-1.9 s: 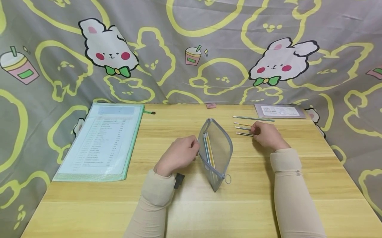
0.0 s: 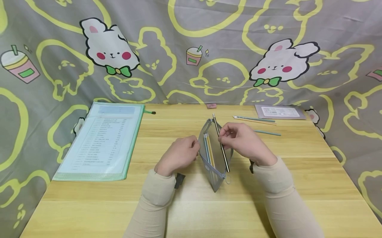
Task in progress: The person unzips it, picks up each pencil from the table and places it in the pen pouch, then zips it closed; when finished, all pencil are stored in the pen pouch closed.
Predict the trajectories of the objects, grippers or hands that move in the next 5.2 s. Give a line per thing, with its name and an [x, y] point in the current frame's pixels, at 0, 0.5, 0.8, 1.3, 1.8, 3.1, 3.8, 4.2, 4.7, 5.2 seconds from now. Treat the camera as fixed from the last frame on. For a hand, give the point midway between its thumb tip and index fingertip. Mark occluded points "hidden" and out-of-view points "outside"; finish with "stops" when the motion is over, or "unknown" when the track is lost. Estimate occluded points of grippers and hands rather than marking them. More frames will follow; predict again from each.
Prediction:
black striped pencil: [221, 143] [220, 146] [219, 147] [217, 148] [215, 150] hidden hidden hidden hidden hidden
blue striped pencil: [258, 132] [258, 132] [258, 132] [258, 132] [258, 132] [258, 132] [255, 137] [247, 137] [228, 139] [221, 143]
right hand: [222, 139] [219, 143] [218, 144] [215, 144] [213, 145] [254, 124] [255, 138] [247, 135] [229, 135] [222, 139]

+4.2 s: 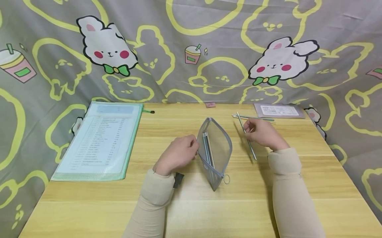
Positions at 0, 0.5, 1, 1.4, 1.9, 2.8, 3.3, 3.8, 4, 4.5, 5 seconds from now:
blue striped pencil: [247, 136] [227, 138] [220, 142] [220, 145] [218, 146] [218, 147] [215, 145] [214, 147] [213, 149] hidden hidden
right hand: [247, 134] [228, 134] [221, 138] [220, 142] [219, 143] [217, 144] [214, 144] [213, 144] [212, 144] [224, 131] [259, 118]

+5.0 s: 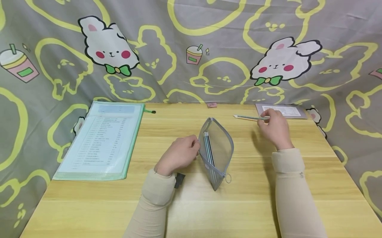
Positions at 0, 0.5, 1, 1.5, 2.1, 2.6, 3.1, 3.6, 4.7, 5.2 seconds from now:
yellow pencil: [255, 120] [255, 120] [255, 121] [249, 137] [252, 141] [241, 128] [221, 143] [220, 145] [217, 146] [216, 148]
right hand: [261, 119] [254, 122] [253, 124] [251, 136] [249, 138] [240, 127] [219, 140] [218, 143] [214, 144] [213, 145]

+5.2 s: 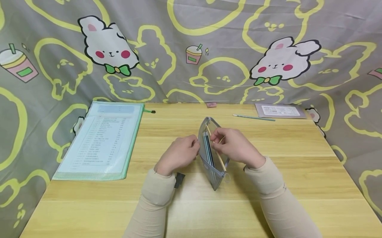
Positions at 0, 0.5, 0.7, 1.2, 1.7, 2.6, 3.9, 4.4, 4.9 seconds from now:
yellow pencil: [216, 147] [215, 149] [212, 149] [208, 149] stops
teal striped pencil: [254, 118] [254, 118] [254, 118] [254, 118] [254, 118] [252, 122] [221, 139] [218, 146] [217, 146]
right hand: [212, 144] [213, 143] [212, 144] [228, 128] [255, 108] [255, 122] [221, 138] [219, 145] [217, 144]

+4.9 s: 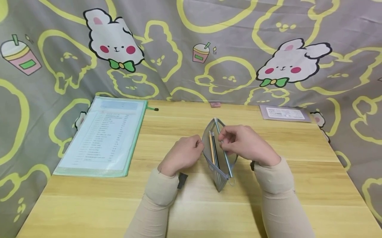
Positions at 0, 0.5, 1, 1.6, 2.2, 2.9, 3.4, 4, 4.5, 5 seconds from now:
gray mesh pen pouch: [219, 155] [219, 155] [219, 155] [219, 155] [220, 154] [227, 162] [223, 163] [221, 165] [220, 170] hidden
left hand: [202, 148] [202, 147] [203, 148] [202, 148] [203, 149] [210, 158] [206, 174] [194, 178] [184, 172] unknown
right hand: [222, 145] [221, 146] [220, 145] [219, 144] [226, 117] [216, 131] [227, 131] [245, 144] [255, 157] unknown

